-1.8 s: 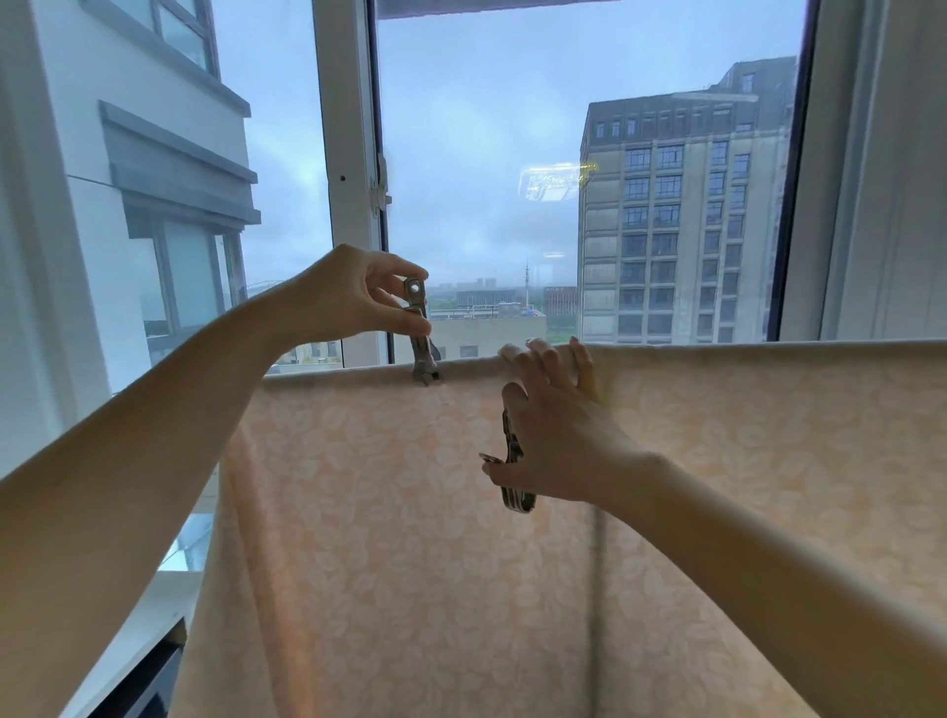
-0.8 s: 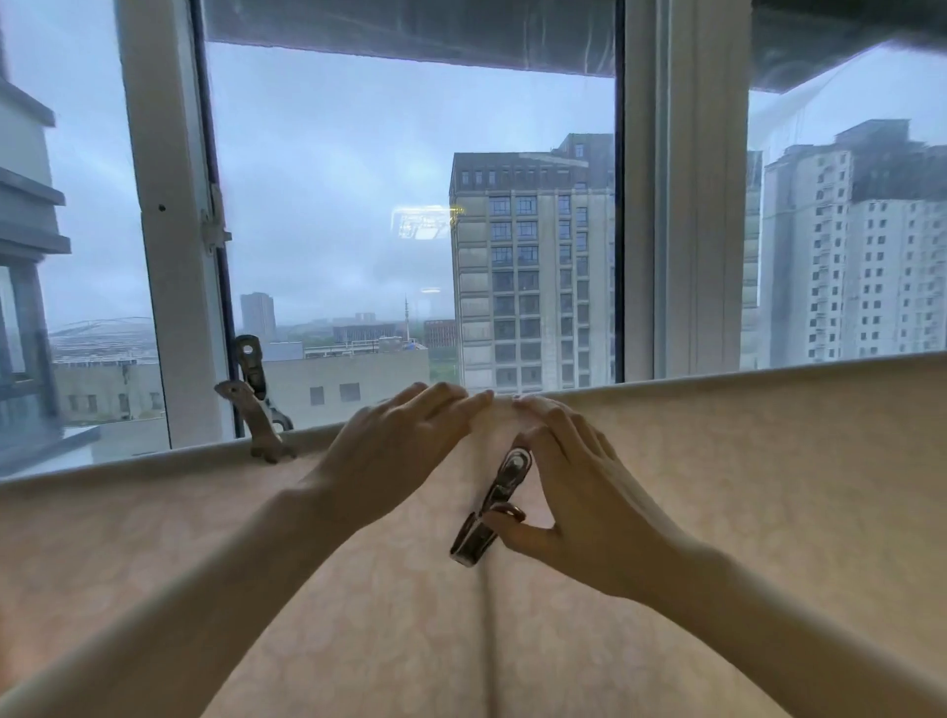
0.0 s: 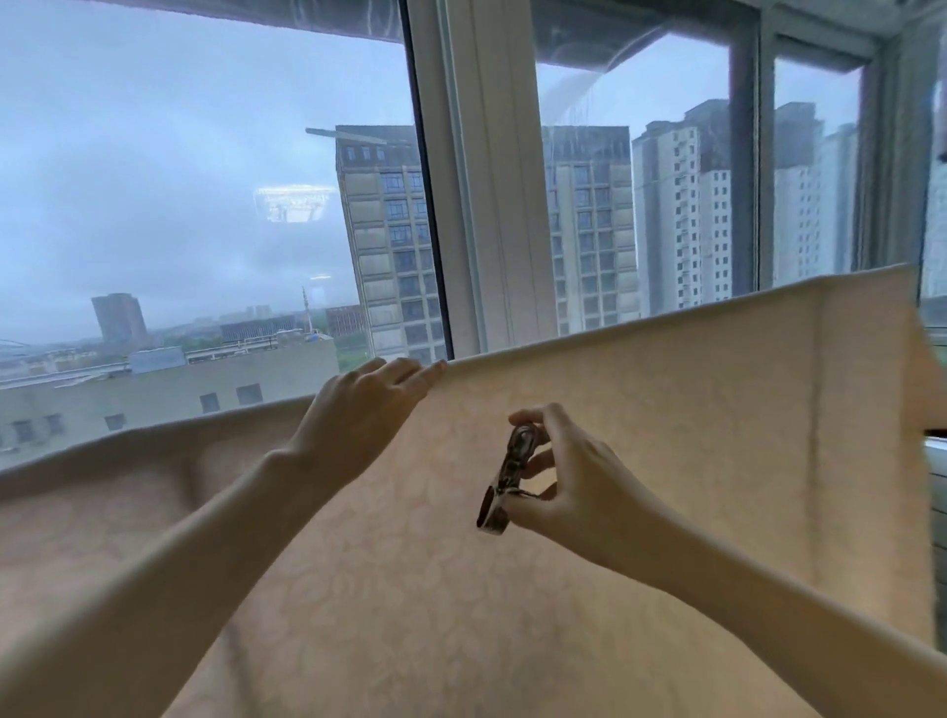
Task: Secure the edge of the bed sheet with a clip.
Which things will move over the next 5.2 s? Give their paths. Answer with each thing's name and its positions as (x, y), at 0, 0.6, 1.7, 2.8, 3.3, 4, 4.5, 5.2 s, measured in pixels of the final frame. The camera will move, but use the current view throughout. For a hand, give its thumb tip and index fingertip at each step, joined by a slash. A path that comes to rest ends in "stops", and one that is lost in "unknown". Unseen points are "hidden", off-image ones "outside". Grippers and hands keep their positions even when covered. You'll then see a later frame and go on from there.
metal clip: (505, 480) (613, 444) (681, 387) (762, 369) (802, 363) (905, 359) (945, 357) (930, 315)
peach leaf-patterned bed sheet: (518, 548) (608, 516) (647, 442) (752, 396) (774, 379) (875, 365) (921, 358) (929, 321)
left hand: (405, 403)/(438, 360) (508, 371)/(522, 337) (595, 340)/(628, 301) (676, 324)/(702, 295) (725, 305)/(753, 278) (797, 287)/(799, 281) (854, 276)/(831, 271) (887, 262)/(862, 280)
right hand: (488, 499)/(504, 415) (589, 464)/(598, 401) (663, 405)/(667, 366) (749, 381)/(741, 340) (789, 374)/(786, 333) (895, 368)/(879, 329) (936, 368)/(915, 327) (922, 327)/(908, 287)

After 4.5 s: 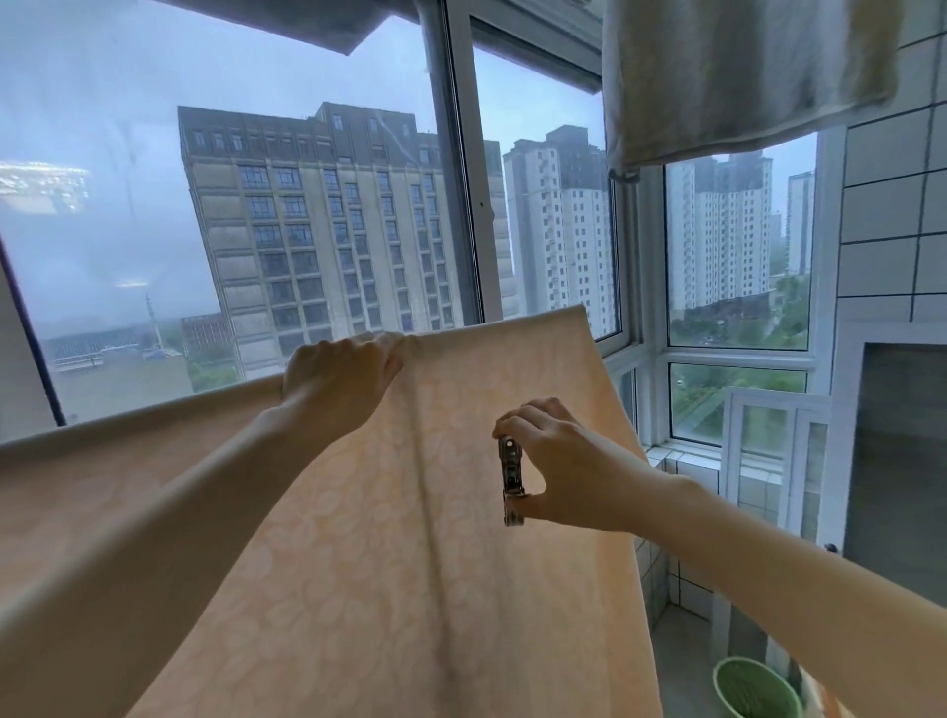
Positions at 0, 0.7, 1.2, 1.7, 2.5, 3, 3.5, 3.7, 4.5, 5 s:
metal clip: (512, 478) (538, 392) (591, 367) (585, 350) (583, 362) (618, 358) (581, 367) (584, 366) (523, 299) (498, 304)
peach leaf-patterned bed sheet: (377, 540) (446, 454) (498, 452) (498, 441) (515, 430) (531, 427) (497, 432) (482, 441) (447, 463) (443, 456)
left hand: (410, 344)/(404, 331) (489, 315)/(464, 341) (497, 298)/(478, 319) (527, 319)/(518, 326) (549, 305)/(543, 323) (571, 297)/(560, 312) (529, 317)/(524, 334) (479, 332)/(482, 342) (442, 346)/(421, 356) (444, 344)/(431, 352)
right hand: (494, 501)/(487, 425) (525, 411)/(518, 350) (580, 385)/(572, 334) (574, 357)/(576, 327) (578, 361)/(566, 333) (612, 360)/(609, 335) (575, 367)/(579, 346) (576, 369)/(587, 350) (521, 312)/(502, 259) (493, 302)/(477, 266)

